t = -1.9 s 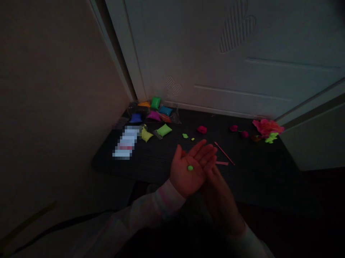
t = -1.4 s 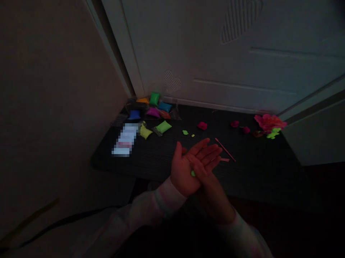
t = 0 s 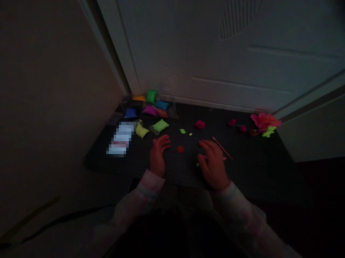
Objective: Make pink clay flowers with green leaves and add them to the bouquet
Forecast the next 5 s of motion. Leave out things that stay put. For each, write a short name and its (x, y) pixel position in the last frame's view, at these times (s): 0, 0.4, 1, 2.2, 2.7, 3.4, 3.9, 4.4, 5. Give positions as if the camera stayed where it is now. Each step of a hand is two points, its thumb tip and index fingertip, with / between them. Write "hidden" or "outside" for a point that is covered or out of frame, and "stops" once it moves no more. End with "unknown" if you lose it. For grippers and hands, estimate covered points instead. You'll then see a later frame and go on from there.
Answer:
right hand: (195, 157)/(195, 144) (174, 180)/(169, 159) (175, 177)/(171, 156) (192, 146)/(192, 140) (190, 147)/(190, 141) (190, 147)/(190, 141) (188, 147)/(188, 142) (187, 148)/(186, 142) (185, 146)/(184, 141)

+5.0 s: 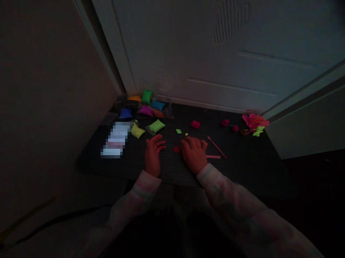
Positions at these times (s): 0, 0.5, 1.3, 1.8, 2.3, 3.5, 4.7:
left hand: (146, 139)/(160, 136) (146, 139)/(160, 136) (192, 180)/(193, 168) (189, 177)/(192, 165) (191, 178)/(192, 165) (194, 178)/(194, 167) (191, 176)/(191, 165)
right hand: (181, 146)/(180, 141) (189, 141)/(186, 138) (201, 179)/(194, 168) (200, 181)/(193, 170) (202, 178)/(196, 166) (201, 178)/(196, 169) (202, 170)/(199, 162)

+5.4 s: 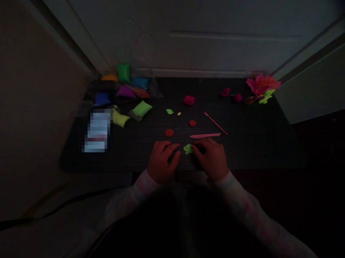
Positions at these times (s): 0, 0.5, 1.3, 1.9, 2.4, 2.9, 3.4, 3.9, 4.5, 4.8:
light green clay piece: (188, 149) (189, 148) (188, 149) (188, 149) (189, 150) (169, 131) (168, 130) (168, 133) (170, 130) (171, 130)
left hand: (178, 152)/(178, 145) (191, 163)/(190, 148) (182, 153)/(183, 145) (184, 147)/(187, 144) (188, 146)/(191, 145) (168, 130)/(167, 129) (166, 129)/(165, 130) (166, 132)/(165, 133) (166, 132)/(167, 129) (169, 132)/(169, 130)
right hand: (192, 146)/(192, 146) (204, 148)/(197, 142) (193, 146)/(192, 147) (192, 146)/(191, 146) (192, 146)/(191, 147) (194, 134)/(191, 134) (171, 125)/(172, 129) stops

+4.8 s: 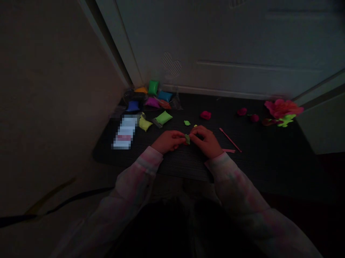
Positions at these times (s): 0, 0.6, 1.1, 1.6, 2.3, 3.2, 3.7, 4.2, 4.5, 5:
light green clay piece: (188, 139) (187, 141) (187, 140) (185, 142) (186, 142) (212, 174) (224, 195) (226, 195) (231, 191) (208, 149)
larger orange-brown clay disc: hidden hidden hidden hidden hidden hidden hidden (222, 189) (225, 187) (224, 172)
left hand: (186, 141)/(186, 139) (184, 141)/(183, 144) (185, 141)/(183, 142) (183, 138)/(182, 137) (188, 141)/(186, 139) (208, 166)/(210, 152) (214, 202)/(225, 182) (215, 208)/(226, 185) (218, 208)/(226, 183) (200, 148)/(202, 145)
right hand: (189, 135)/(190, 139) (198, 129)/(196, 131) (200, 127)/(198, 129) (194, 132)/(192, 132) (186, 141)/(185, 139) (224, 177)/(224, 179) (237, 190)/(231, 196) (242, 195)/(241, 200) (241, 189)/(245, 197) (231, 175)/(230, 168)

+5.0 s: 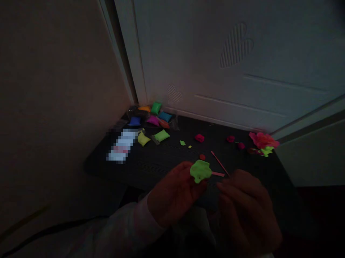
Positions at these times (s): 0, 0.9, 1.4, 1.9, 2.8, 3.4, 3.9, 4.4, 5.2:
light green clay piece: (201, 171) (213, 168) (202, 166) (195, 167) (183, 160) (177, 160) (177, 159) (177, 159) (183, 157)
larger orange-brown clay disc: (211, 190) (211, 172) (202, 170) (195, 169) (182, 161) (177, 161) (176, 160) (176, 159) (183, 157)
pink clay flower in brown clay pot: (254, 150) (254, 150) (254, 150) (254, 150) (254, 150) (260, 153) (262, 151) (263, 165) (231, 172)
left hand: (194, 168)/(196, 166) (209, 186)/(213, 181) (204, 175)/(198, 163) (195, 169)/(190, 161) (184, 161)/(181, 154) (179, 160)/(176, 153) (179, 160)/(175, 154) (179, 158)/(177, 152) (214, 173)/(210, 167)
right hand: (219, 197)/(217, 189) (216, 181)/(222, 174) (208, 173)/(212, 169) (201, 170)/(197, 167) (221, 164)/(218, 162) (251, 151)/(255, 150) (251, 150)/(254, 151) (257, 154)/(251, 156) (236, 160)/(219, 166)

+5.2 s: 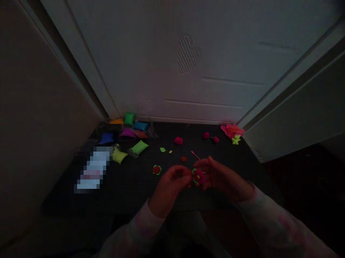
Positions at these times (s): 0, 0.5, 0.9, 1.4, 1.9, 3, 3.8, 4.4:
pink clay flower in brown clay pot: (196, 177) (200, 187) (200, 191) (202, 196) (206, 206) (199, 205) (188, 190) (188, 188)
left hand: (191, 176)/(188, 171) (198, 201)/(187, 179) (199, 208)/(193, 183) (202, 217)/(197, 189) (202, 223)/(203, 197) (199, 223)/(200, 199) (194, 207)/(185, 186) (194, 207)/(184, 186)
right hand: (207, 159)/(195, 167) (206, 200)/(204, 184) (207, 195)/(203, 191) (210, 200)/(204, 198) (208, 216)/(209, 205) (206, 209)/(203, 205) (212, 198)/(204, 175) (201, 196)/(197, 187)

